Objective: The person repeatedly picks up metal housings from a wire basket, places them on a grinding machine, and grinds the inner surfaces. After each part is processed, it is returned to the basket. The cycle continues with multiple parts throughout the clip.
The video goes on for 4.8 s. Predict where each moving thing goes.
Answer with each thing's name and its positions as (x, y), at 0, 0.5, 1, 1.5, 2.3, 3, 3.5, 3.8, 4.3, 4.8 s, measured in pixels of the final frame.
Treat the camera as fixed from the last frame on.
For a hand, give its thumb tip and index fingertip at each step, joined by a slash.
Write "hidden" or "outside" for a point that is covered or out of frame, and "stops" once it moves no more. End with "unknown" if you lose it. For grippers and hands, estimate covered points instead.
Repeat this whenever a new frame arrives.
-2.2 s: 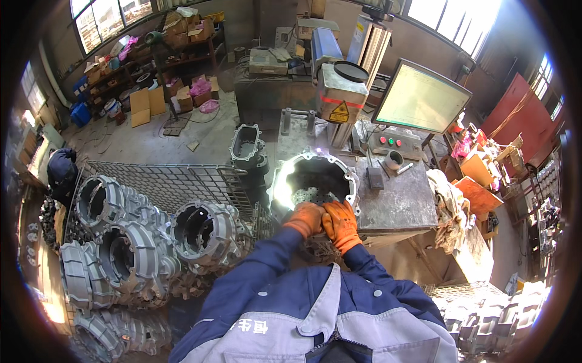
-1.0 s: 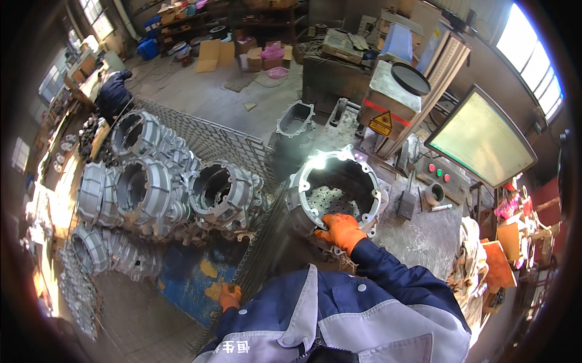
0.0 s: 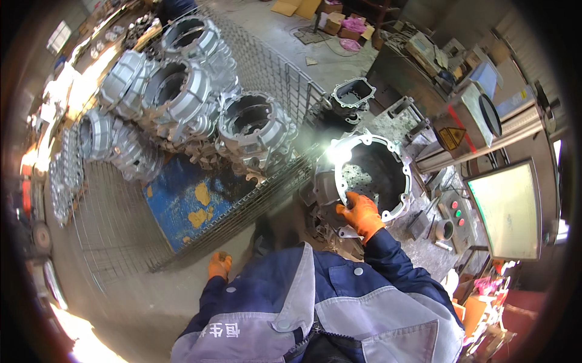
round silver metal housing: (364, 181) (377, 167) (201, 203) (176, 210) (182, 218) (168, 223) stops
round silver metal housing: (125, 82) (125, 82) (125, 82) (125, 82) (125, 82) (125, 82) (125, 82) (123, 78) (129, 74) (110, 80)
left hand: (229, 256)/(224, 255) (226, 264)/(223, 263) (98, 258)/(89, 261) (103, 259)/(97, 257) (96, 267)/(92, 264) (102, 276)/(98, 272) (104, 270)/(97, 264) (106, 271)/(101, 265) (108, 274)/(104, 270) (112, 281)/(108, 275)
right hand: (339, 208)/(345, 203) (392, 159)/(397, 162) (178, 197)/(198, 186) (164, 207)/(171, 202) (173, 233)/(178, 227) (164, 229)/(168, 234) (96, 134)/(96, 132) (106, 96)/(104, 81) (110, 91)/(117, 82) (89, 69)/(92, 65)

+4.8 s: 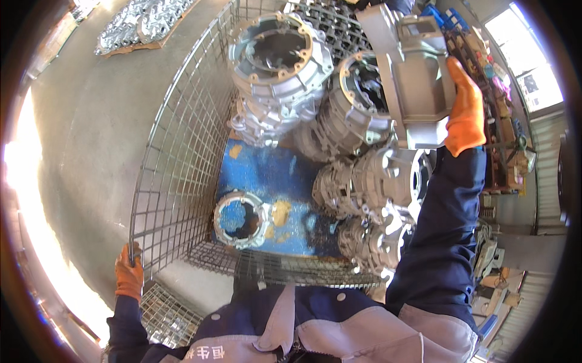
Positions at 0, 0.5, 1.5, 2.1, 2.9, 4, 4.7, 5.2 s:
round silver metal housing: (411, 80) (322, 226) (396, 331) (407, 320) (405, 321) (405, 321) (405, 322) (408, 327)
left hand: (137, 259)/(133, 246) (244, 283)/(234, 240) (373, 307)/(368, 312) (393, 305)/(383, 313) (394, 340)/(398, 334) (393, 336)/(397, 332) (393, 335)/(396, 332) (393, 343)/(397, 334)
right hand: (461, 73)/(450, 58) (403, 241)/(384, 220) (432, 347)/(429, 342) (441, 328)/(440, 322) (377, 341)/(376, 333) (376, 340)/(372, 333) (379, 342)/(373, 336) (386, 360)/(394, 360)

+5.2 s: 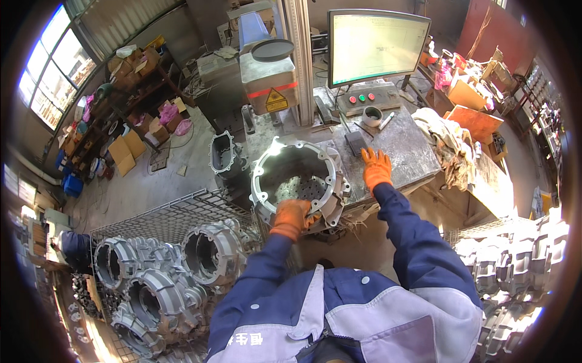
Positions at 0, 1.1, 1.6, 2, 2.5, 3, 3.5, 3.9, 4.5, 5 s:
round silver metal housing: (298, 184) (298, 183) (299, 181) (299, 181) (299, 181) (299, 181) (296, 182) (297, 184) (287, 188) (253, 311)
left hand: (319, 214)/(307, 211) (322, 213)/(310, 207) (320, 213)/(311, 207) (313, 215)/(311, 207) (319, 214)/(310, 208) (321, 214)/(312, 208) (326, 210)/(312, 198) (329, 210)/(318, 203) (330, 202)/(317, 202) (250, 322)/(255, 322)
right hand: (367, 165)/(365, 149) (345, 225)/(338, 232) (332, 225)/(327, 228) (333, 226)/(328, 229) (337, 225)/(333, 228) (338, 217)/(329, 223) (332, 221)/(326, 221) (331, 223)/(322, 223) (336, 228)/(332, 227) (272, 299)/(261, 290)

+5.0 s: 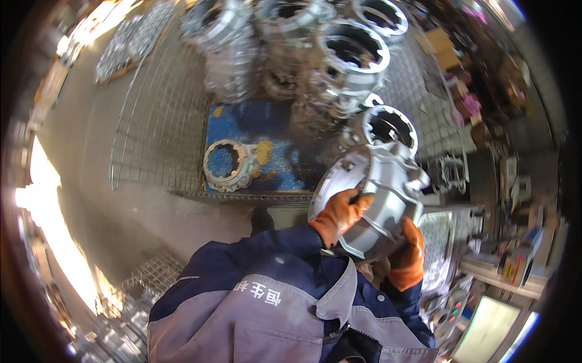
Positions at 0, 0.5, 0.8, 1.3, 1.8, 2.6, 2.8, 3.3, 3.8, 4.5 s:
round silver metal housing: (368, 200) (223, 136) (221, 148) (224, 159) (216, 147) (216, 147) (216, 147) (216, 147) (216, 147) hidden
round silver metal housing: (216, 22) (216, 22) (216, 22) (216, 22) (216, 22) (204, 20) (200, 22) (214, 78) (274, 144) (413, 232)
left hand: (361, 196)/(363, 205) (122, 148)/(114, 145) (122, 153)/(121, 153) (122, 160)/(119, 158) (154, 99)/(143, 89) (198, 20)/(197, 24) (193, 25)/(193, 29) (197, 78)/(203, 82) (272, 143)/(263, 147) (386, 278)/(389, 261)
right hand: (400, 240)/(398, 222) (225, 141)/(230, 136) (214, 173)/(217, 164) (204, 188)/(209, 184) (317, 47)/(329, 38) (327, 62)/(339, 62) (327, 62)/(339, 62) (322, 59)/(334, 58) (317, 162)/(309, 171) (360, 272)/(363, 263)

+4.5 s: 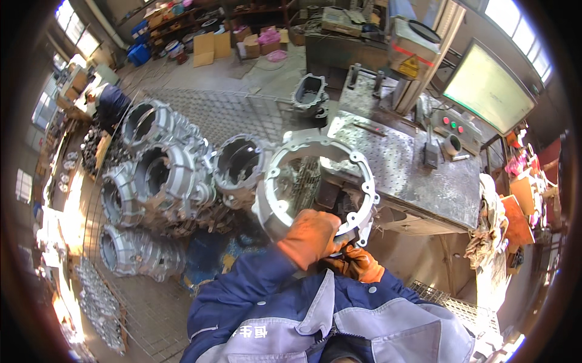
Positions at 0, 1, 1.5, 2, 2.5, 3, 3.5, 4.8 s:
round silver metal housing: (317, 191) (366, 152) stops
left hand: (345, 240)/(330, 231) (361, 186)/(354, 175) (365, 189)/(358, 177) (363, 187)/(358, 177) (361, 186)/(357, 176) (366, 187)/(358, 176) stops
right hand: (341, 251)/(334, 244) (355, 210)/(352, 201) (360, 207)/(358, 204) (359, 207)/(355, 203) (359, 206)/(355, 203) (386, 208)/(379, 211) (398, 202)/(391, 205) (388, 233)/(393, 229)

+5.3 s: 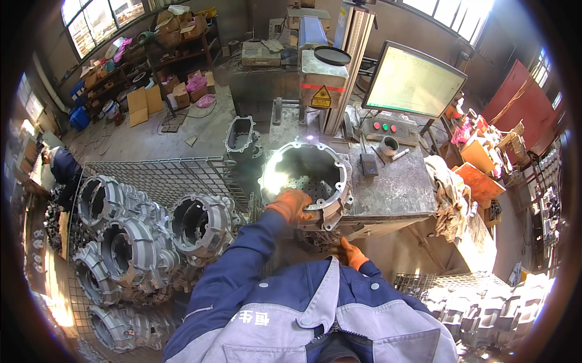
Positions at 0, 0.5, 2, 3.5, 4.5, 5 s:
round silver metal housing: (306, 183) (305, 182) (306, 181) (202, 346) (212, 358) outside
left hand: (312, 215)/(305, 205) (312, 214)/(304, 205) (333, 213)/(322, 205) (208, 323)/(209, 323) (238, 360)/(233, 360) (165, 325)/(154, 322)
right hand: (340, 239)/(332, 244) (329, 223)/(322, 225) (324, 229)/(319, 229) (263, 306)/(270, 309) (263, 295)/(267, 294) (139, 250)/(132, 246)

